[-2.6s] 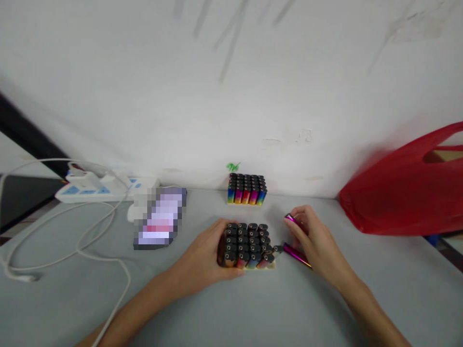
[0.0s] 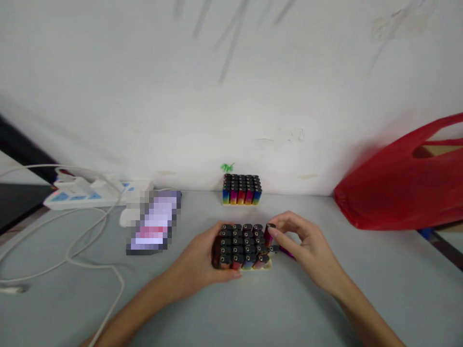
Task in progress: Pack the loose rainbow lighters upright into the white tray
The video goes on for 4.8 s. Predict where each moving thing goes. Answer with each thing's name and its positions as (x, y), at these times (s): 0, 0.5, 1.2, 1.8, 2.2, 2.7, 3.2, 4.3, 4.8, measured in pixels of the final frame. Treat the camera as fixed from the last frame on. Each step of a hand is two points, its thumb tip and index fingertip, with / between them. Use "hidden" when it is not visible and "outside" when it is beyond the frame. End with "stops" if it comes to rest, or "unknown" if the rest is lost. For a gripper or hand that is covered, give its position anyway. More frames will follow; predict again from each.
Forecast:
white tray of rainbow lighters: (245, 248) (245, 248) (245, 248) (245, 248) (245, 248) (245, 248) (245, 248) (247, 248) (280, 224)
rainbow lighter with black top: (289, 254) (289, 254) (286, 223) (295, 232) (296, 229) (293, 230) (288, 247) hidden hidden
left hand: (243, 276)/(240, 233) (243, 277)/(240, 233) (243, 276)/(241, 233) (242, 275)/(240, 234) (242, 275)/(240, 233) (242, 274)/(239, 235) (242, 274)/(240, 236) (238, 277)/(237, 226) (232, 262)/(229, 219)
right hand: (270, 229)/(268, 232) (279, 224)/(271, 238) (279, 221)/(282, 228) (288, 216)/(299, 246) (291, 212)/(299, 243) (287, 214)/(289, 239) (285, 244)/(285, 246) (263, 288)/(260, 216) (283, 242)/(283, 206)

